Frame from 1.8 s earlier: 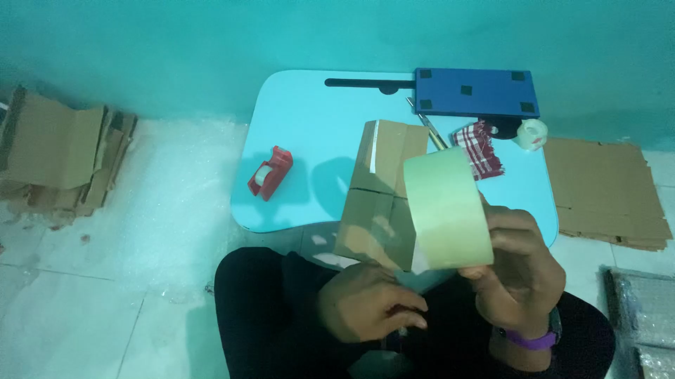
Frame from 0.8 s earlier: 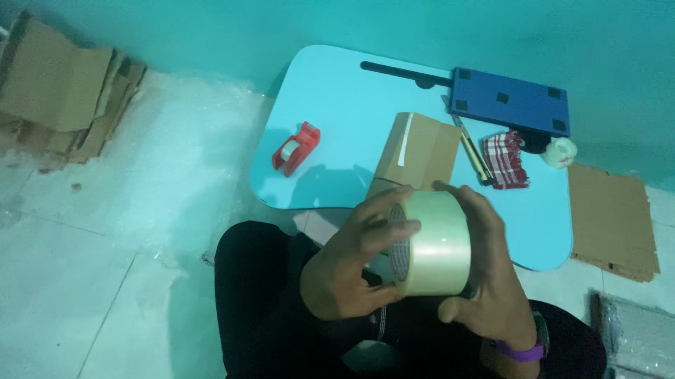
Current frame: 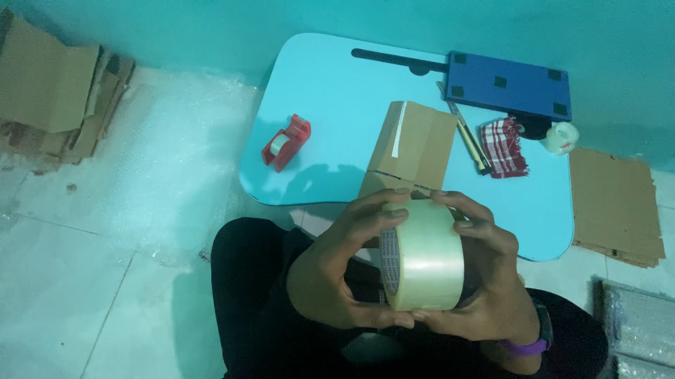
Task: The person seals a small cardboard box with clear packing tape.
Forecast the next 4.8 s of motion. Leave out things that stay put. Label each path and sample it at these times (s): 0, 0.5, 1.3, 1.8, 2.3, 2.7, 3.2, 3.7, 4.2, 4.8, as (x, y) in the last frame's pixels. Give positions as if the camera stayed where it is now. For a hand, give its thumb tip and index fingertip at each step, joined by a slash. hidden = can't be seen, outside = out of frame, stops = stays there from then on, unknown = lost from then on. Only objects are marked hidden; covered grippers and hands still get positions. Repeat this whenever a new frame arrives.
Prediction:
large roll of clear packing tape: (423, 256) (425, 257) (412, 238) (415, 237) (411, 233) (411, 233) (412, 231) stops
left hand: (402, 326)/(399, 213) (407, 325)/(399, 225) (406, 302)/(391, 238) (411, 286)/(400, 247) (410, 281)/(401, 242) (410, 282)/(398, 239) (410, 284)/(400, 238) (410, 274)/(400, 238) stops
right hand: (421, 311)/(460, 226) (443, 310)/(454, 212) (452, 274)/(433, 250) (455, 261)/(431, 262) (447, 265)/(427, 245) (451, 263)/(427, 251) (447, 261)/(427, 255) (443, 269)/(422, 251) (441, 262)/(419, 247) (440, 258)/(422, 237)

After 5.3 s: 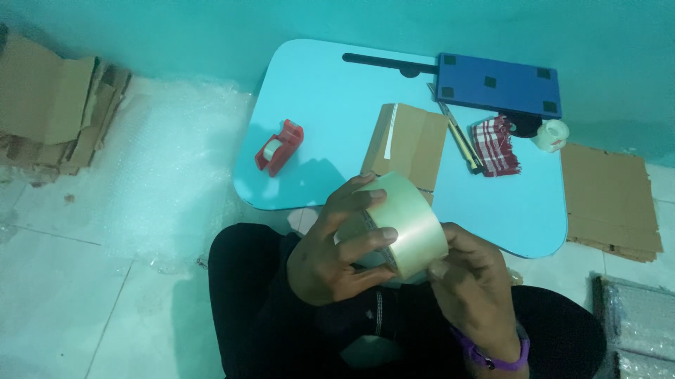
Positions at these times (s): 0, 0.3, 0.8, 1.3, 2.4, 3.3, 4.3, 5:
right hand: (431, 260)/(414, 247) (426, 260)/(410, 241) (426, 262)/(411, 245) (431, 261)/(410, 242) (421, 260)/(412, 240) (422, 260)/(414, 241) (419, 265)/(417, 238) (417, 268)/(420, 236)

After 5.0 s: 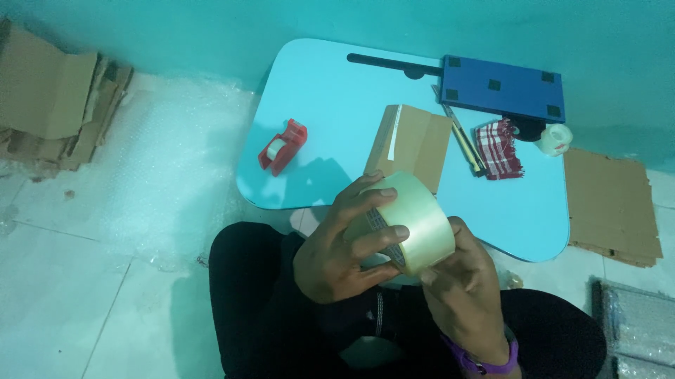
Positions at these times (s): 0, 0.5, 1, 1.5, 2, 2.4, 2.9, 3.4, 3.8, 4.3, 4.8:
left hand: (408, 267)/(400, 232) (408, 267)/(398, 234) (408, 266)/(396, 233) (409, 265)/(396, 234) (410, 265)/(396, 234) (410, 267)/(397, 232) (405, 271)/(397, 233) (405, 268)/(399, 232) (407, 266)/(399, 233) (396, 271)/(388, 210) (401, 263)/(414, 231)
right hand: (421, 269)/(424, 237) (417, 269)/(424, 237) (411, 271)/(425, 245) (405, 271)/(423, 245) (403, 271)/(424, 242) (409, 269)/(426, 243) (413, 269)/(427, 243) (416, 269)/(430, 249) (420, 264)/(426, 243) (411, 267)/(412, 219) (410, 252)/(418, 201)

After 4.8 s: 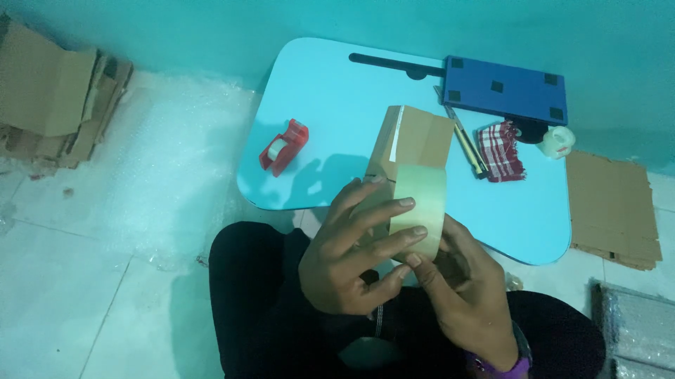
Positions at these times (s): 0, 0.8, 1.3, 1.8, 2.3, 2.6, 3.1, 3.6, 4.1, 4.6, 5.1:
large roll of clear packing tape: (418, 214) (428, 206) (432, 212) (428, 215) (425, 217) (425, 217) (429, 217) (423, 221) (421, 222) (426, 221) (421, 223)
left hand: (403, 265)/(417, 234) (397, 239)/(417, 230) (396, 233)/(404, 229) (395, 231)/(400, 223) (398, 224)/(404, 214) (401, 230)/(405, 219) (399, 236)/(408, 228) (396, 234)/(406, 220) (402, 229)/(405, 220) (405, 239)/(408, 234) (398, 237)/(408, 222)
right hand: (412, 255)/(421, 203) (410, 248)/(427, 203) (400, 257)/(419, 215) (402, 253)/(419, 213) (402, 256)/(418, 210) (401, 254)/(419, 214) (401, 253)/(416, 219) (398, 257)/(414, 219) (397, 255)/(407, 222) (404, 254)/(409, 219) (402, 257)/(415, 217)

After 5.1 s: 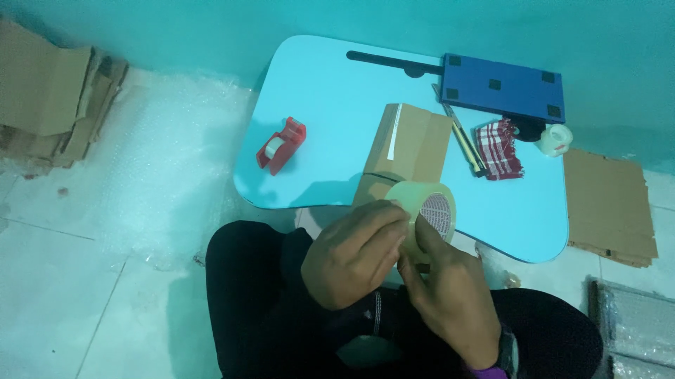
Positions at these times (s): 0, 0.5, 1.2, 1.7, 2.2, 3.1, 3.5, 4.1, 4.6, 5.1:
large roll of clear packing tape: (420, 221) (417, 221) (424, 221) (426, 222) (428, 225) (431, 224) (433, 225) (432, 226) (435, 228) (441, 234)
left hand: (397, 235)/(407, 221) (398, 230)/(407, 216) (406, 240)/(408, 231) (405, 240)/(411, 233) (404, 234)/(414, 224) (409, 240)/(416, 221) (413, 233)/(415, 227) (397, 226)/(401, 231) (410, 241)/(410, 230) (402, 232)/(411, 228)
right hand: (401, 255)/(414, 215) (401, 258)/(408, 225) (404, 254)/(408, 223) (406, 258)/(416, 222) (405, 262)/(414, 223) (411, 258)/(417, 226) (410, 261)/(421, 228) (412, 264)/(419, 224) (413, 266)/(419, 241) (416, 260)/(431, 221)

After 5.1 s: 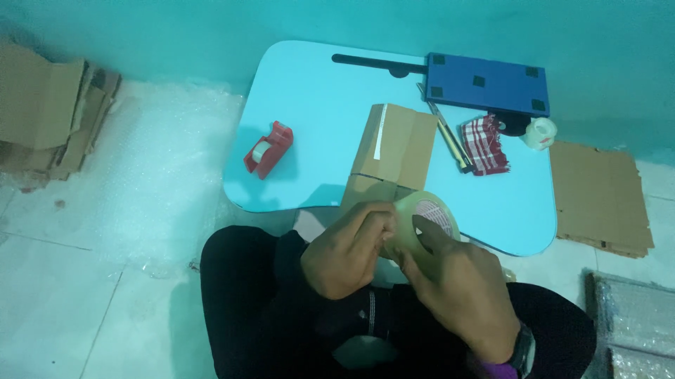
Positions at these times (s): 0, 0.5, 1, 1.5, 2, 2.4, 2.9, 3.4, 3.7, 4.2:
large roll of clear packing tape: (423, 230) (421, 282) (418, 329) (406, 331) (405, 370) outside outside outside outside (379, 344)
left hand: (383, 229)/(392, 224) (390, 255)/(398, 261) (396, 294)/(396, 290) (383, 310)/(379, 298) (357, 326)/(357, 311) (341, 329)/(350, 325) (327, 245)/(340, 223) (398, 196)/(395, 195) (412, 156)/(409, 153) (428, 107)/(427, 110)
right hand: (401, 257)/(415, 217) (403, 274)/(421, 238) (407, 294)/(405, 282) (406, 323)/(410, 290) (386, 351)/(390, 320) outside/(382, 355) outside outside/(385, 373) outside/(393, 344) (383, 330)/(400, 298)

